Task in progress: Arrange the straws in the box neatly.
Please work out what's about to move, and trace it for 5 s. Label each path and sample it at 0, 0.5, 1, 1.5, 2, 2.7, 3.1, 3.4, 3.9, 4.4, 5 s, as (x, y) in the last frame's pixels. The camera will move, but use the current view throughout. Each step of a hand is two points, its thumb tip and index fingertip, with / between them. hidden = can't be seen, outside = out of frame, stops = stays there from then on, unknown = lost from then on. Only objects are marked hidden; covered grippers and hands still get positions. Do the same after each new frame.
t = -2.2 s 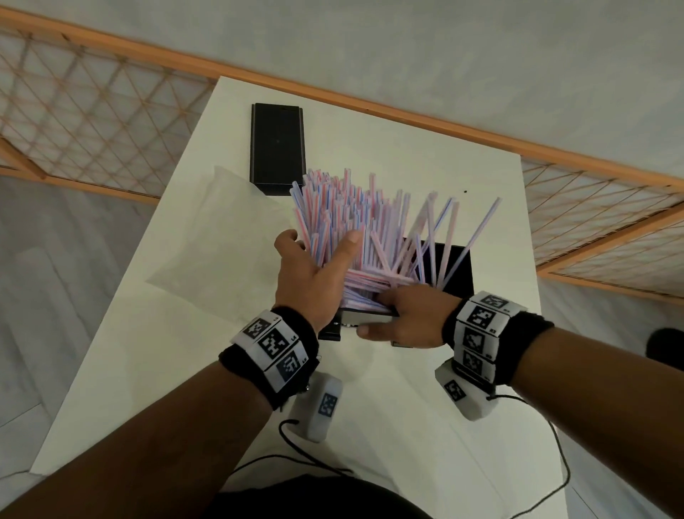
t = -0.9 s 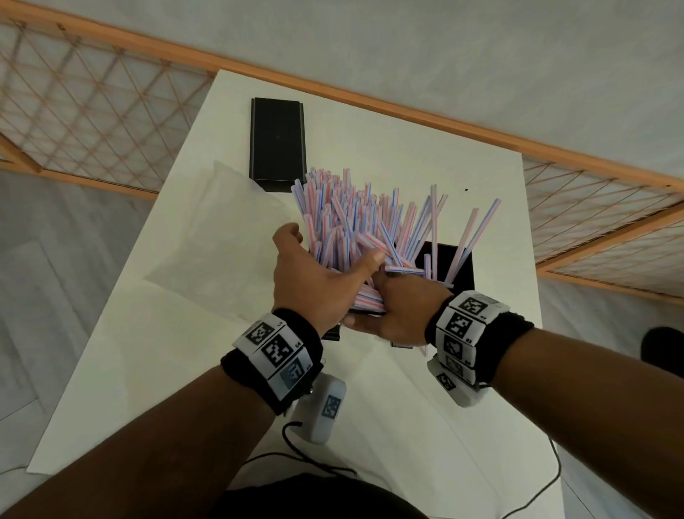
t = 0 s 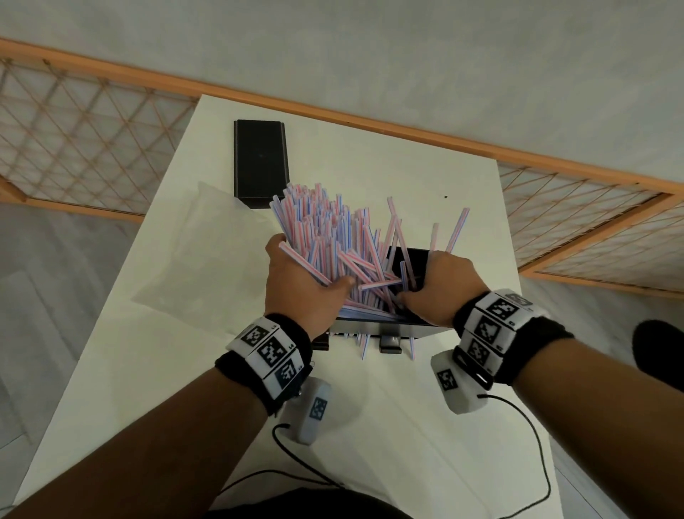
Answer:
left hand: (351, 277)/(297, 237) (348, 274)/(307, 232) (349, 231)/(296, 213) (363, 240)/(298, 214) (339, 222)/(295, 215) (343, 221)/(293, 212) (341, 227)/(295, 219) (337, 224)/(295, 220) (331, 222)/(296, 221) (329, 225)/(297, 226) (340, 227)/(299, 221)
right hand: (396, 293)/(422, 287) (378, 309)/(396, 285) (354, 287)/(359, 256) (433, 264)/(440, 262) (407, 275)/(403, 262) (377, 283)/(373, 261) (399, 303)/(401, 295) (386, 264)/(391, 266) (393, 282)/(413, 282) (357, 345)/(358, 300) (355, 336)/(368, 309)

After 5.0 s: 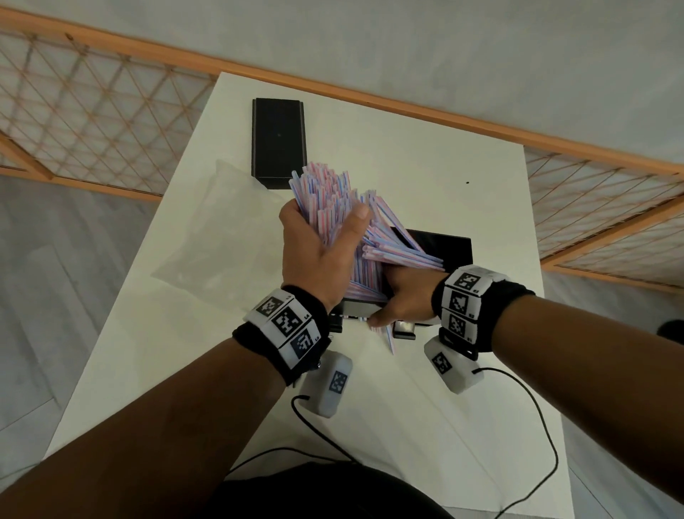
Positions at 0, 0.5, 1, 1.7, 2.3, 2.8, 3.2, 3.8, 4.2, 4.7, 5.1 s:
bunch of pink and blue striped straws: (340, 219) (344, 223) (346, 224) (349, 220) (349, 224) (346, 220) (345, 216) (348, 221) (351, 221) (352, 225) (357, 223)
single striped straw: hidden hidden hidden hidden hidden hidden hidden (407, 482) (407, 482) (407, 482) (424, 440)
left hand: (361, 206)/(317, 200) (374, 211)/(319, 199) (336, 196)/(317, 199) (366, 198)/(310, 198) (355, 215)/(305, 204) (373, 220)/(307, 203) (374, 220)/(306, 197) (354, 238)/(303, 206) (365, 242)/(312, 203) (365, 241)/(311, 206) (368, 232)/(315, 206)
right hand: (370, 320)/(383, 294) (353, 314)/(358, 286) (359, 311)/(365, 266) (355, 291)/(371, 264) (373, 318)/(396, 315) (360, 308)/(379, 299) (352, 279)/(355, 275) (389, 321)/(413, 310) (386, 326)/(393, 311) (381, 454)/(380, 431) (381, 476)/(368, 460)

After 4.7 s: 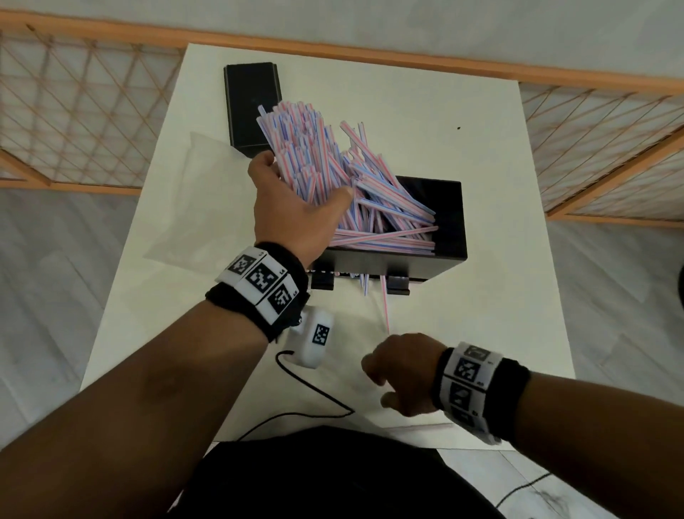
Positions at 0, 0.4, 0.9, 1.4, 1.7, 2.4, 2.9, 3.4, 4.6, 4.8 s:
bunch of pink and blue striped straws: (327, 173) (331, 170) (330, 173) (347, 175) (347, 175) (326, 162) (328, 159) (321, 153) (334, 158) (350, 164)
single striped straw: (411, 427) (420, 382) (436, 299) (462, 162) (407, 193) hidden hidden hidden hidden hidden
left hand: (341, 188)/(282, 159) (343, 178)/(286, 157) (342, 172)/(281, 154) (333, 127)/(289, 103) (379, 212)/(368, 220) (363, 248)/(349, 246) (364, 251)/(354, 247) (355, 249)/(353, 254) (321, 138)/(289, 107) (344, 133)/(328, 111)
right hand: (383, 401)/(381, 380) (387, 423)/(373, 410) (373, 401)/(359, 376) (448, 151)/(447, 174) (400, 212)/(414, 219) (354, 279)/(387, 281) (359, 286)/(386, 281) (361, 278)/(369, 264) (352, 228)/(384, 251) (357, 234)/(373, 247)

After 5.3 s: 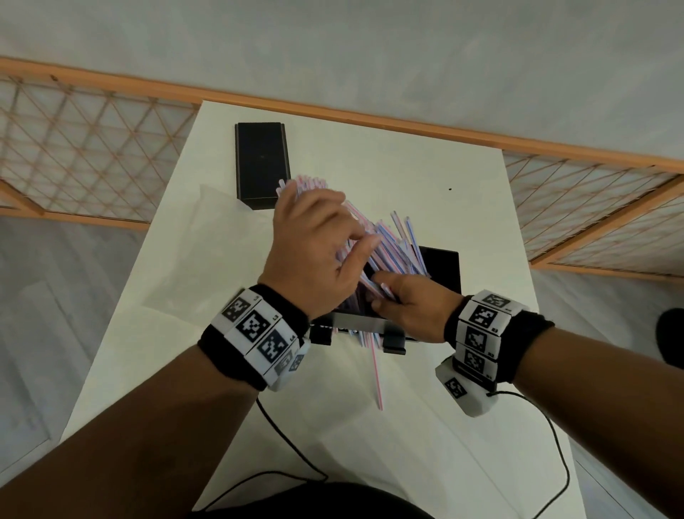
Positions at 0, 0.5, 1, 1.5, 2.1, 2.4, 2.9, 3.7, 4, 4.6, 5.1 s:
bunch of pink and blue striped straws: (358, 235) (350, 239) (347, 241) (345, 243) (339, 240) (337, 243) (332, 240) (336, 239) (336, 238) (335, 240) (343, 242)
left hand: (369, 233)/(352, 242) (365, 250)/(335, 197) (338, 228)/(326, 208) (341, 238)/(334, 218) (350, 216)/(270, 168) (337, 221)/(290, 205) (328, 216)/(295, 211) (344, 228)/(300, 213) (328, 223)/(296, 213) (347, 248)/(296, 217) (370, 249)/(299, 207)
right hand: (372, 300)/(377, 304) (380, 306)/(392, 312) (397, 268)/(411, 280) (385, 285)/(415, 292) (375, 303)/(408, 298) (400, 295)/(408, 279) (370, 296)/(366, 281) (403, 260)/(411, 263) (381, 301)/(399, 297) (401, 275)/(396, 266) (363, 352)/(381, 358)

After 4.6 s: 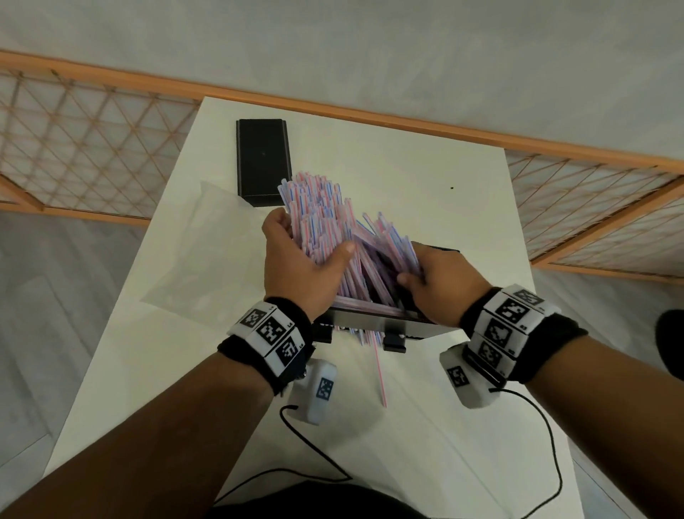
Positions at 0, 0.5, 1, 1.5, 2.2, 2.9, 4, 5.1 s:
bunch of pink and blue striped straws: (337, 238) (343, 239) (344, 241) (346, 238) (345, 241) (347, 241) (350, 243) (342, 234)
single striped straw: (381, 370) (381, 370) (384, 381) (385, 415) (412, 225) hidden hidden hidden
single striped straw: hidden hidden hidden hidden (402, 374) hidden (386, 369) hidden
left hand: (348, 246)/(297, 215) (372, 247)/(301, 205) (369, 234)/(302, 210) (362, 232)/(303, 212) (332, 208)/(293, 210) (355, 222)/(301, 210) (350, 216)/(306, 211) (365, 217)/(353, 195)
right hand: (403, 274)/(398, 264) (364, 351)/(382, 356) (378, 372)/(387, 354) (374, 368)/(385, 359) (411, 250)/(420, 265) (373, 352)/(389, 349) (391, 391)/(403, 388) (333, 280)/(356, 253)

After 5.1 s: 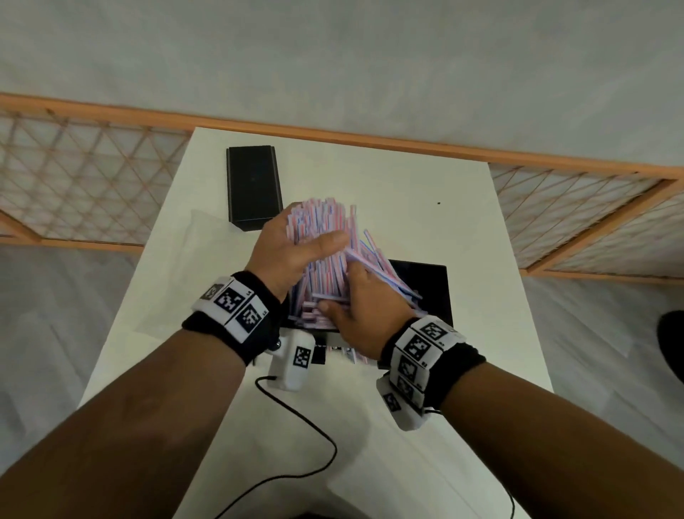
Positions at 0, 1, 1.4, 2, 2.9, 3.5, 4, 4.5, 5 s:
bunch of pink and blue striped straws: (327, 257) (319, 251) (320, 248) (336, 242) (312, 254) (309, 252) (311, 248) (307, 247) (314, 250)
left hand: (346, 240)/(335, 218) (344, 234)/(285, 216) (350, 242)/(313, 208) (363, 259)/(346, 227) (295, 227)/(277, 224) (286, 210)/(255, 210) (299, 211)/(273, 212) (210, 180)/(223, 181) (329, 227)/(248, 201)
right hand: (321, 302)/(343, 274) (354, 318)/(383, 296) (343, 303)/(390, 279) (343, 288)/(350, 256) (351, 312)/(365, 314) (330, 287)/(349, 296) (328, 268)/(338, 252) (327, 292)/(351, 277) (363, 287)/(406, 265)

